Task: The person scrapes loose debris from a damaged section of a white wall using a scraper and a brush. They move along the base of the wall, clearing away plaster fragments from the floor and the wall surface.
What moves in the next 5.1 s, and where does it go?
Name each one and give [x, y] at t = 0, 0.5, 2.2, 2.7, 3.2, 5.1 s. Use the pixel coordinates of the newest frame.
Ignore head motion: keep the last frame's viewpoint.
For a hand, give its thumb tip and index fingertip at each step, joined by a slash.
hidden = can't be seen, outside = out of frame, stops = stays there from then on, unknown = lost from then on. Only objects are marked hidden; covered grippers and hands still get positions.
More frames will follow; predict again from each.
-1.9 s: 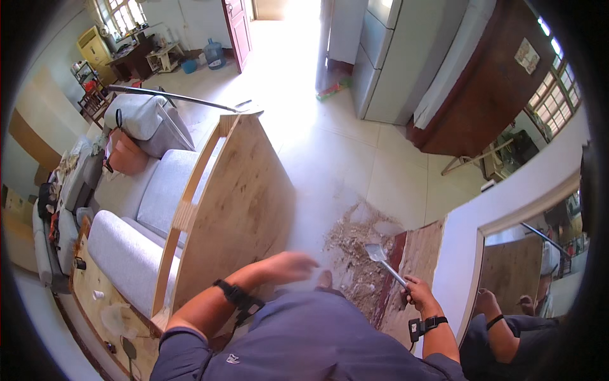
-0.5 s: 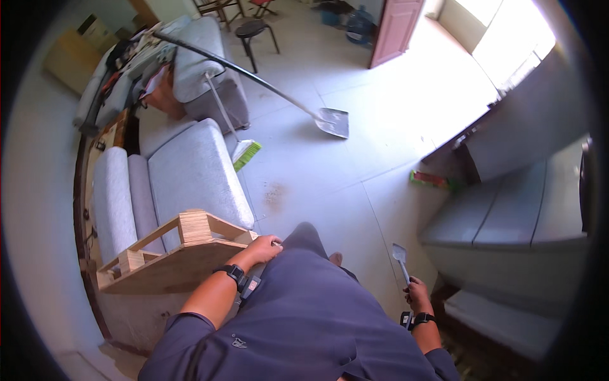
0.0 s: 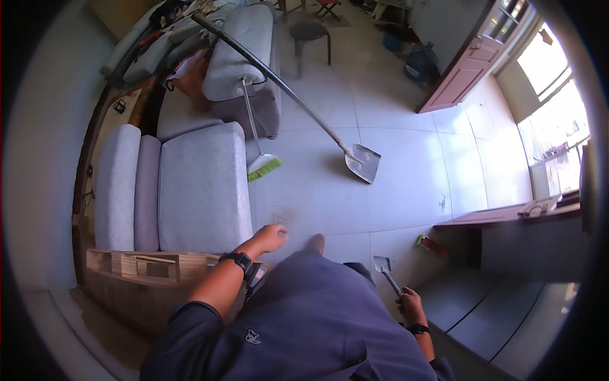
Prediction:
long-handled metal scraper: [391, 281] [406, 212] [380, 133] [382, 130] [380, 140] [191, 311]
broom with green bristles: [256, 138] [256, 138] [259, 144] [270, 187] [327, 249] [252, 362]
left hand: [286, 236]/[285, 231] [287, 194]/[284, 193] [247, 119]/[249, 119] [283, 192]/[279, 198] [353, 269]/[352, 266] [273, 379]/outside
right hand: [403, 294]/[404, 287] [421, 218]/[419, 214] [392, 134]/[393, 136] [393, 131]/[391, 131] [388, 132]/[388, 134] [202, 308]/[203, 306]

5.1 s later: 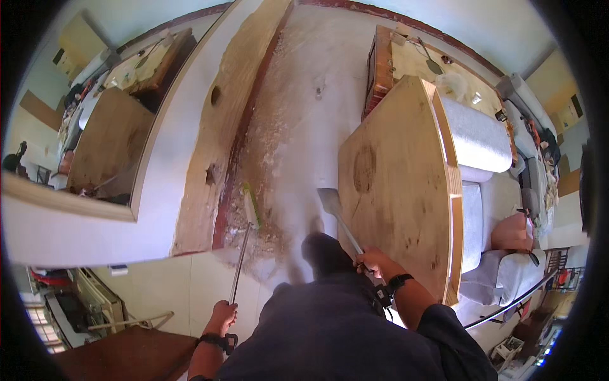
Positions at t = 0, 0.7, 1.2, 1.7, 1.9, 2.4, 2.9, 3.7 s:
long-handled metal scraper: [346, 231] [347, 107] [354, 66] [363, 36] [366, 28] [378, 14] [392, 17] [414, 22]
broom with green bristles: [241, 255] [257, 146] [283, 72] [302, 38] [308, 30] [327, 11] outside [383, 1]
left hand: [237, 304]/[235, 308] [238, 178]/[235, 182] [259, 88]/[254, 89] [286, 42]/[283, 42] [293, 32]/[290, 31] [311, 7]/[309, 7] outside outside
right hand: [356, 256]/[355, 254] [355, 125]/[356, 127] [362, 79]/[362, 82] [369, 43]/[370, 47] [371, 35]/[372, 39] [378, 17]/[379, 19] [391, 18]/[390, 20] [409, 20]/[409, 20]

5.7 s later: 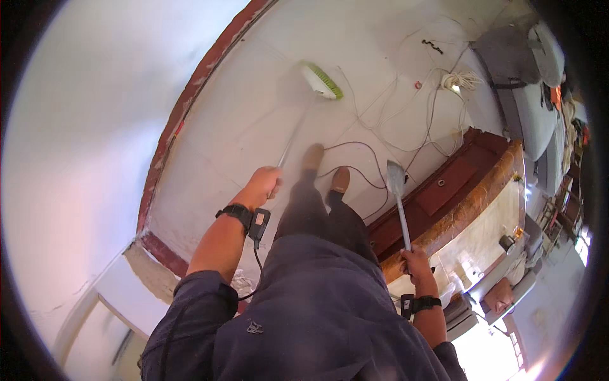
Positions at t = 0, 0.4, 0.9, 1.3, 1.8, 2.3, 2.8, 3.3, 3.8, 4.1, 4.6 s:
long-handled metal scraper: [402, 212] [398, 193] [406, 193] [387, 181] [326, 134] [340, 86] [340, 36] [295, 39] [275, 30] [244, 43] [234, 55]
broom with green bristles: [295, 133] [251, 223] [247, 180] [246, 136] [226, 249] [214, 163] [240, 67] [210, 176] [201, 150] [211, 178] [244, 227]
left hand: [279, 169]/[278, 178] [255, 259]/[258, 264] [259, 233]/[260, 235] [249, 174]/[252, 165] [242, 271]/[240, 263] [225, 212]/[223, 202] [243, 99]/[248, 99] [230, 202]/[232, 199] [227, 183]/[224, 177] [237, 210]/[236, 204] [283, 245]/[281, 243]
right hand: [402, 248]/[402, 252] [408, 224]/[411, 226] [417, 222]/[418, 223] [402, 216]/[405, 217] [355, 165]/[361, 165] [367, 110]/[372, 112] [371, 52]/[375, 56] [326, 42]/[333, 43] [308, 26]/[315, 24] [278, 33]/[287, 31] [258, 36]/[264, 32]

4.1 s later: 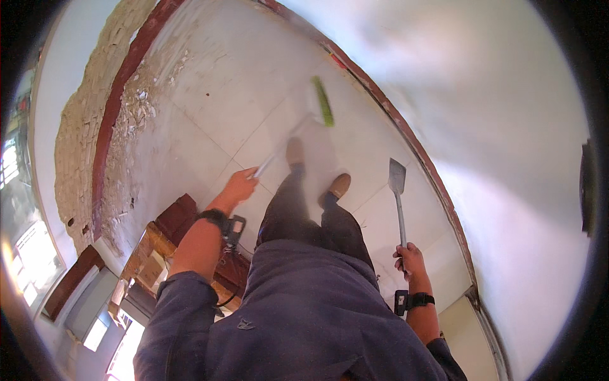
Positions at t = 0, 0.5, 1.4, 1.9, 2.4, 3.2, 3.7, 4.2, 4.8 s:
long-handled metal scraper: [401, 213] [395, 204] [327, 159] [286, 99] [242, 45] [223, 57] [220, 61] [219, 52] [211, 46]
broom with green bristles: [285, 142] [233, 175] [184, 202] [229, 222] [294, 204] [229, 180] [293, 231] [238, 177] [217, 228]
left hand: [256, 179]/[258, 169] [230, 224]/[226, 215] [195, 238]/[195, 237] [261, 255]/[261, 254] [330, 214]/[332, 214] [254, 165]/[256, 165] [306, 212]/[306, 213] [271, 164]/[272, 164] [229, 215]/[227, 217]
right hand: [398, 247]/[398, 250] [402, 232]/[402, 234] [351, 191]/[357, 193] [312, 109]/[316, 110] [261, 36]/[265, 33] [240, 37]/[243, 34] [235, 39]/[238, 35] [235, 32]/[238, 28] [228, 30]/[231, 28]

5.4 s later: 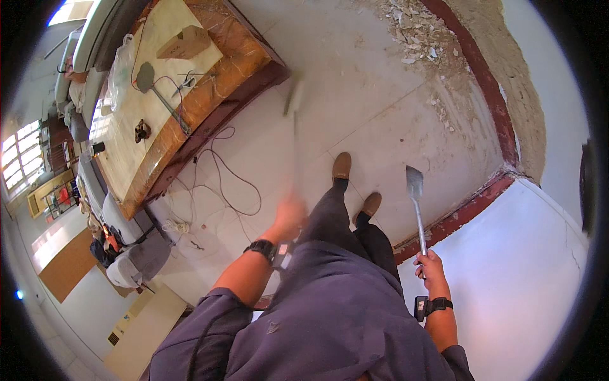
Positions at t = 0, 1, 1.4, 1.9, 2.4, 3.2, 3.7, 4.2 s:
long-handled metal scraper: [420, 221] [424, 231] [419, 240] [407, 278] [378, 287] [383, 271] [375, 269] [376, 274]
broom with green bristles: [296, 148] [321, 102] [358, 155] [398, 234] [392, 178] [380, 187] [336, 82] [356, 106]
left hand: [306, 200]/[305, 191] [310, 146]/[310, 146] [309, 192]/[309, 175] [364, 231]/[369, 223] [354, 168]/[360, 164] [334, 172]/[345, 167] [282, 98]/[292, 83] [300, 112]/[310, 99]
right hand: [420, 254]/[420, 258] [418, 259]/[418, 262] [408, 265]/[407, 267] [391, 294]/[388, 296] [362, 302]/[359, 303] [365, 287]/[362, 288] [359, 285]/[355, 286] [359, 290]/[355, 290]

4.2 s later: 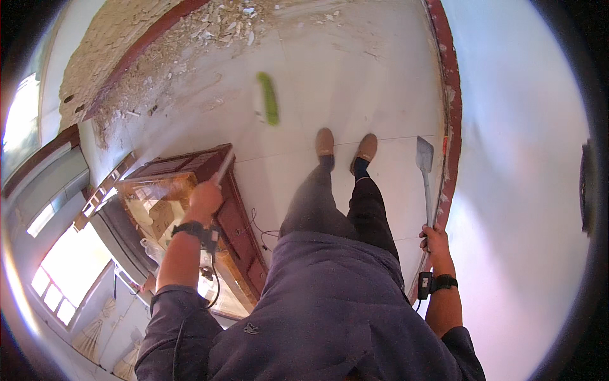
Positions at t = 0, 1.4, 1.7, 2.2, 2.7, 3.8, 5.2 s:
long-handled metal scraper: [427, 195] [436, 203] [437, 190] [454, 176] [427, 112] [331, 124] [312, 110]
broom with green bristles: [242, 135] [247, 89] [255, 104] [393, 94] [249, 55] [245, 138] [240, 140]
left hand: [222, 189]/[219, 174] [237, 124]/[234, 117] [239, 157]/[232, 145] [354, 123]/[358, 115] [233, 98]/[231, 91] [265, 177]/[261, 175] [258, 183]/[259, 182]
right hand: [426, 225]/[425, 228] [429, 231]/[428, 233] [432, 216]/[431, 219] [449, 201]/[449, 205] [433, 143]/[433, 148] [339, 140]/[341, 142] [311, 128]/[313, 128]

